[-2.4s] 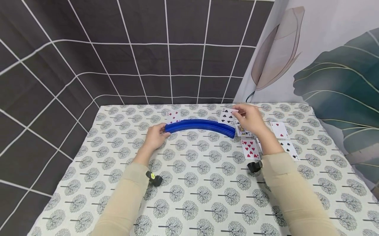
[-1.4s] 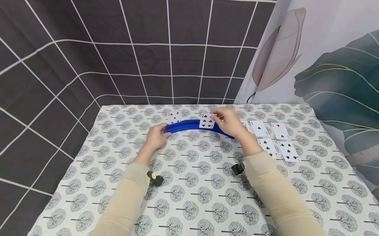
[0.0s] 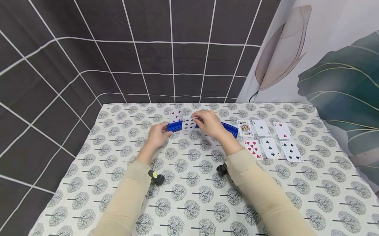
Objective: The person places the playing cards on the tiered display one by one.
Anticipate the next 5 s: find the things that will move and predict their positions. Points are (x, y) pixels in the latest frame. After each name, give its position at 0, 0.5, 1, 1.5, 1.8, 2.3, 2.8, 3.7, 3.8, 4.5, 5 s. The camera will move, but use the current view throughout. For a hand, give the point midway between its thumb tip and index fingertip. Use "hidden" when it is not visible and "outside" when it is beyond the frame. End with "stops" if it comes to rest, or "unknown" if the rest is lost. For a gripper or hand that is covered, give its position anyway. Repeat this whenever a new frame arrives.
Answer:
many-pip clubs playing card: (189, 124) (184, 123) (180, 122) stops
right hand: (195, 119) (190, 118) (185, 117) (184, 117) (183, 120) (186, 117) (196, 118) (214, 117) (214, 117) (224, 116) (239, 115)

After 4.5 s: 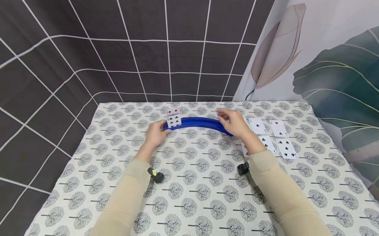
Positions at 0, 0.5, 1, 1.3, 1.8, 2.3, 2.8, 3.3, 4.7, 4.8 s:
right hand: (221, 114) (236, 113) (249, 111) (258, 112) (272, 112) (278, 115) (280, 123) (281, 123) (292, 116) (294, 116)

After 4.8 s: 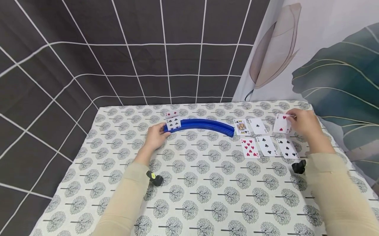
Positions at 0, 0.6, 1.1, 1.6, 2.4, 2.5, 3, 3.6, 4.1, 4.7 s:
two of hearts playing card: (282, 123) (276, 119) (271, 117) (264, 115) (251, 112) (249, 111) (239, 110) (228, 111) (221, 111) (213, 110)
right hand: (294, 115) (290, 112) (283, 111) (276, 109) (262, 106) (261, 106) (249, 105) (237, 105) (230, 105) (220, 105)

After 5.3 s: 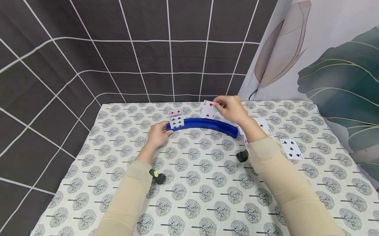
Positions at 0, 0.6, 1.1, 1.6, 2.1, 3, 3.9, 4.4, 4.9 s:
two of hearts playing card: (209, 110) (202, 111) (198, 112) (197, 112) stops
right hand: (217, 104) (208, 106) (203, 106) (201, 106) (200, 108) (220, 108) (242, 114) (251, 118) (260, 122)

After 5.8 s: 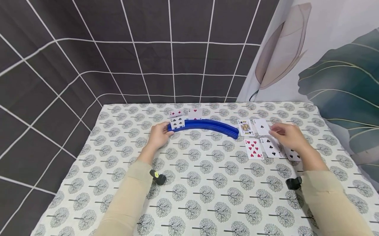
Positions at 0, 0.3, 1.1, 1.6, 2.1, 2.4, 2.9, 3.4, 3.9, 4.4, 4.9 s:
five of spades playing card: (292, 152) (292, 152) (292, 152) (292, 152) (293, 150) (296, 145) (293, 134) (284, 127) (272, 124) (263, 121) (256, 120)
right hand: (275, 130) (280, 131) (289, 140) (294, 147) (297, 145) (302, 138) (304, 126) (296, 121) (285, 116) (275, 115) (267, 114)

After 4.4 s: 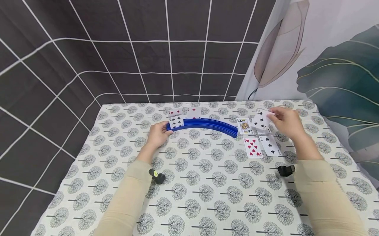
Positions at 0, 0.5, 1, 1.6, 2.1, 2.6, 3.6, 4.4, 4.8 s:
five of spades playing card: (261, 119) (254, 118) (245, 117) (234, 115) (225, 116) (218, 117) (206, 118) (198, 119) (197, 119)
right hand: (274, 113) (266, 113) (257, 110) (244, 108) (235, 109) (226, 111) (213, 114) (205, 114) (203, 115)

